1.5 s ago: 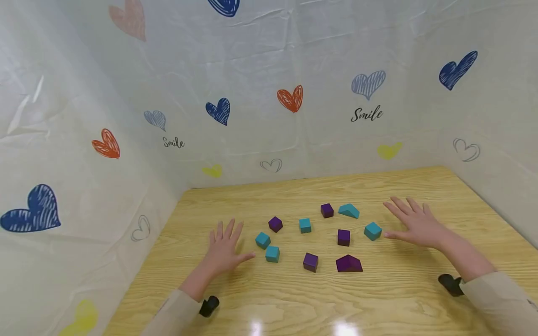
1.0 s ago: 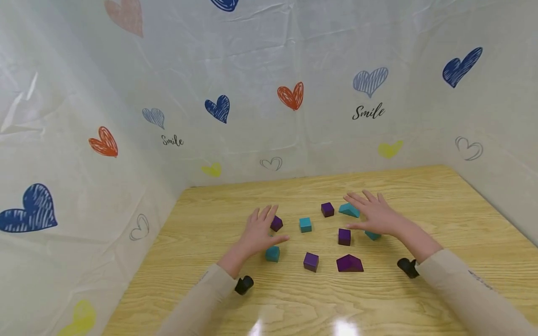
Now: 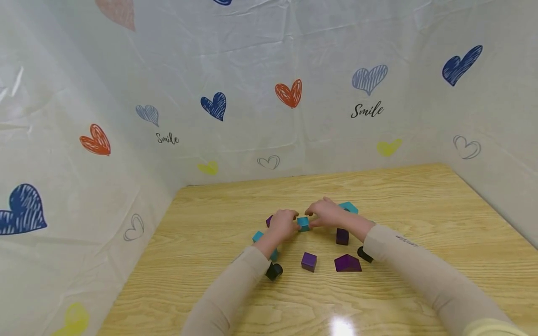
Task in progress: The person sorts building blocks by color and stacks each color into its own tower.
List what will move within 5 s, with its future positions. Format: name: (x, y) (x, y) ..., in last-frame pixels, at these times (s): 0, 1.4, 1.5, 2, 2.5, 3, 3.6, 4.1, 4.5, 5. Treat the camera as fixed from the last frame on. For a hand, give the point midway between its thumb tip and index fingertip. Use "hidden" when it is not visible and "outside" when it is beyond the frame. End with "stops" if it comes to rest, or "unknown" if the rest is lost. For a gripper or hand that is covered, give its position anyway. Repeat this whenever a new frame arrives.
teal cube block: (303, 224) (311, 232) stops
teal cube block: (274, 256) (274, 256) (274, 256) (274, 256) (274, 256) (274, 256) (271, 255) (274, 251) (286, 241) (300, 235)
left hand: (298, 223) (308, 232) (308, 233) (308, 233) (282, 223) (267, 247) (268, 256) (272, 253) (283, 242) (297, 235)
right hand: (305, 224) (312, 232) stops

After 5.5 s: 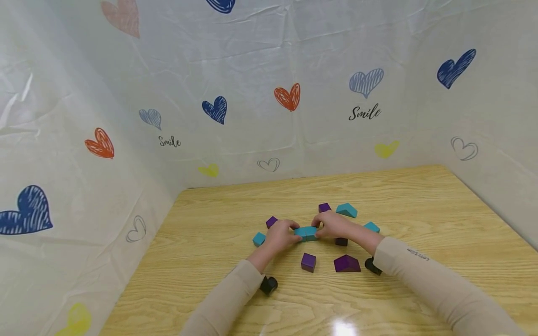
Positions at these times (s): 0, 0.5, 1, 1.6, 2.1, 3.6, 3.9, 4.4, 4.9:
teal cube block: (259, 240) (259, 240) (259, 240) (259, 240) (259, 240) (261, 240) (262, 240) (262, 240) (272, 232)
left hand: (299, 235) (299, 234) (299, 234) (300, 234) (300, 234) (256, 243) (257, 245) (256, 244) (267, 236)

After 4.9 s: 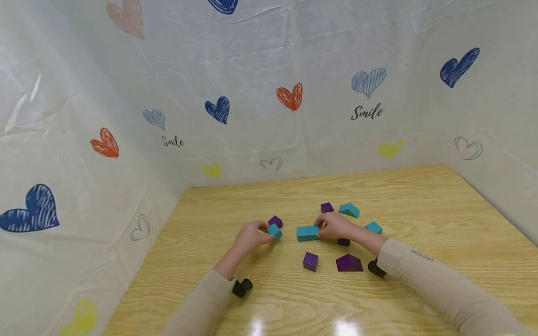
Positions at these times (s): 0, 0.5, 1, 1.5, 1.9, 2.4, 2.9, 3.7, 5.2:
teal cube block: (274, 231) (291, 226) (301, 226) stops
left hand: (269, 235) (287, 230) (298, 228) (299, 230) (299, 237) (298, 235) (298, 235) (297, 233) (298, 230)

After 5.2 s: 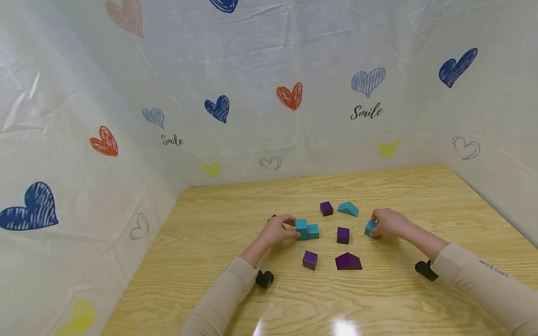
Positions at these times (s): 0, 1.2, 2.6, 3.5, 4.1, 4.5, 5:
teal cube block: (371, 229) (335, 213) (311, 224) stops
right hand: (373, 231) (334, 212) (309, 225) (308, 227) (308, 225) (325, 194) (349, 201)

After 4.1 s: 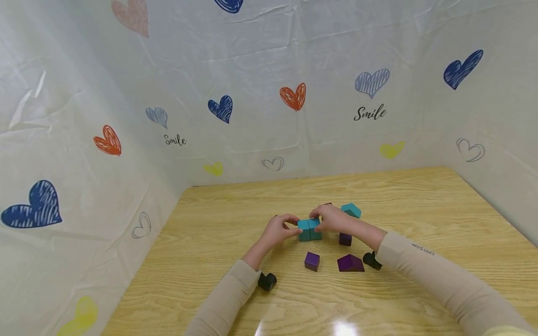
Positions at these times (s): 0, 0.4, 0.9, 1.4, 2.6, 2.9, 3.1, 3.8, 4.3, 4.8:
teal triangular block: (351, 210) (351, 210) (351, 210) (350, 210) (347, 207) (342, 205) (339, 205) (317, 214) (307, 221) (307, 221)
right hand: (311, 226) (328, 195) (351, 203) (351, 210) (349, 207) (344, 206) (340, 206) (319, 215) (309, 222) (307, 223)

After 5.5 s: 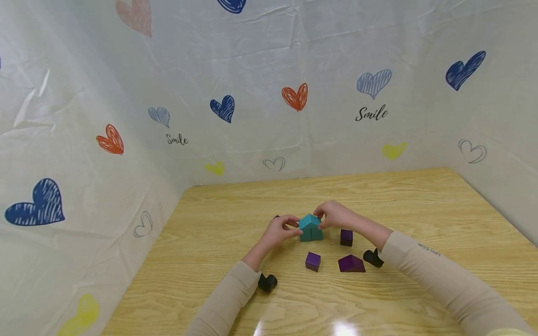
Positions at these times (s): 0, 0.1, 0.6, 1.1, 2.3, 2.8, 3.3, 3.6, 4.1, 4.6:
left hand: (300, 228) (300, 228) (300, 227) (294, 229) (310, 261) (307, 264) (304, 262) stops
right hand: (315, 225) (315, 225) (315, 226) (325, 216) (315, 266) (313, 265) (310, 264) (309, 263) (334, 233) (348, 237)

